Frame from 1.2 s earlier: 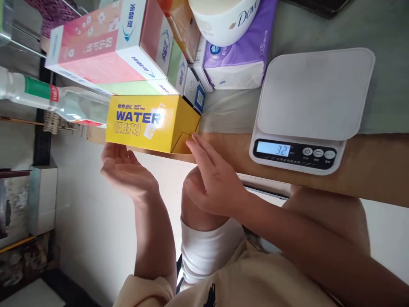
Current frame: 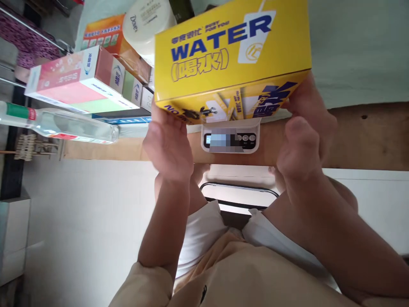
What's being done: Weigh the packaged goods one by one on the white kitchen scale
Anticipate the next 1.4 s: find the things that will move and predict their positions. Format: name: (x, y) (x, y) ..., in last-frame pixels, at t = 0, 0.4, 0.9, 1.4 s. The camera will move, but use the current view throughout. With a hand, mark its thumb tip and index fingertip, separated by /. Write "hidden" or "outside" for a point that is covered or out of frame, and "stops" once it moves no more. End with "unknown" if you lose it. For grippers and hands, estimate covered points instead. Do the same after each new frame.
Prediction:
yellow WATER box: (231, 61) (233, 71) (236, 74) (236, 74)
left hand: (150, 123)/(179, 94) (157, 111)/(188, 96) (153, 132)/(160, 101) (157, 129)/(164, 102)
right hand: (288, 120)/(280, 57) (292, 121)/(270, 87) (314, 111)/(306, 78) (310, 102)/(299, 83)

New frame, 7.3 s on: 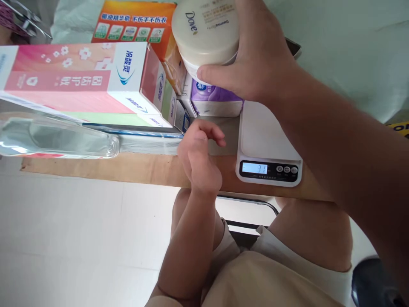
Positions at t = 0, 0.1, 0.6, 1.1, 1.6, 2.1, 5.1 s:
white Dove jar: (206, 36) (208, 39) (336, 109) (323, 111) (313, 109) stops
left hand: (199, 126)/(222, 139) (200, 126)/(221, 135) (280, 144)/(324, 99) (282, 146)/(304, 104) (229, 120)/(240, 118) (245, 124)/(254, 125) (230, 107)/(228, 102)
right hand: (201, 70)/(211, 1) (203, 64)/outside (301, 142)/(380, 70) (297, 153)/(363, 82) (398, 138)/(390, 102) (385, 136)/(375, 101) unknown

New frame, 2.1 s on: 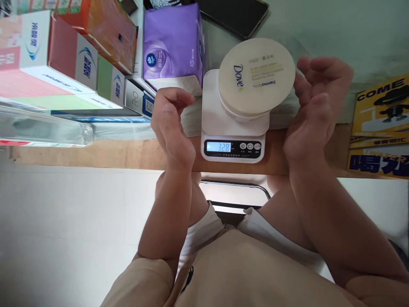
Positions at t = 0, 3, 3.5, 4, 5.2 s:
purple tissue pack: (173, 47) (173, 47) (167, 49) hidden (239, 75)
left hand: (166, 99)/(191, 101) (154, 82)/(167, 78) (146, 85)/(137, 54) (156, 90)/(153, 80) (161, 94)/(197, 97)

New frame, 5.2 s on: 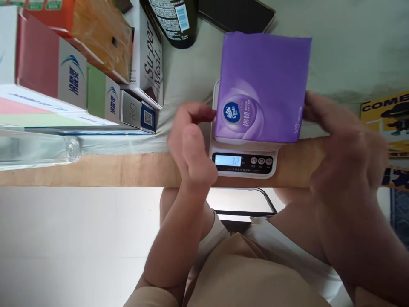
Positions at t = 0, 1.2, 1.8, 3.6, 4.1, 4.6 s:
purple tissue pack: (263, 90) (259, 90) (259, 90) hidden hidden outside
left hand: (181, 118)/(215, 115) (170, 114)/(172, 105) (189, 119)/(206, 104) (206, 137)/(219, 81) (187, 138)/(206, 82) (179, 130)/(195, 96)

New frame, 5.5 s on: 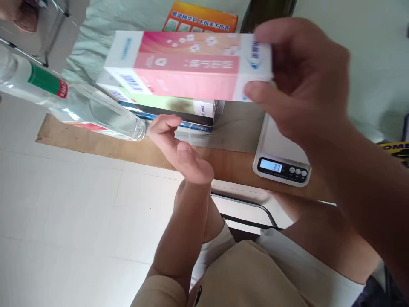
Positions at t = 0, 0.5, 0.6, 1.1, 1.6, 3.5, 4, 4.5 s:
pink toothpaste box: (190, 67) (342, 122) (336, 123) (329, 123) (329, 123) outside outside outside
left hand: (181, 142)/(182, 120) (287, 158)/(294, 108) (287, 145)/(291, 110) (269, 122)/(257, 105) (279, 128)/(261, 107) outside unknown
right hand: (251, 92)/(252, 38) (352, 161)/(392, 131) (343, 153)/(376, 127) (367, 146)/(381, 120) (387, 146)/(381, 125) outside unknown

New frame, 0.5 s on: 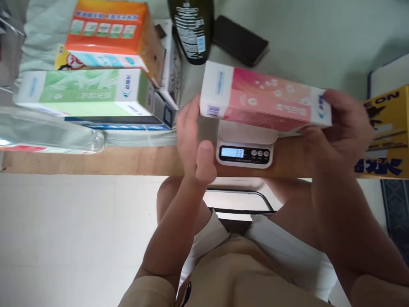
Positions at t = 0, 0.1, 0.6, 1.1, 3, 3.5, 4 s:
pink toothpaste box: (265, 100) (267, 101) (266, 103) (266, 103) outside (389, 130) (376, 129)
left hand: (201, 150)/(208, 95) (209, 135)/(217, 97) (200, 113)/(194, 97) (206, 118)/(197, 99) outside unknown
right hand: (297, 138)/(326, 99) (293, 130)/(317, 98) (313, 119)/(324, 89) (332, 115)/(326, 94) (362, 199)/outside unknown

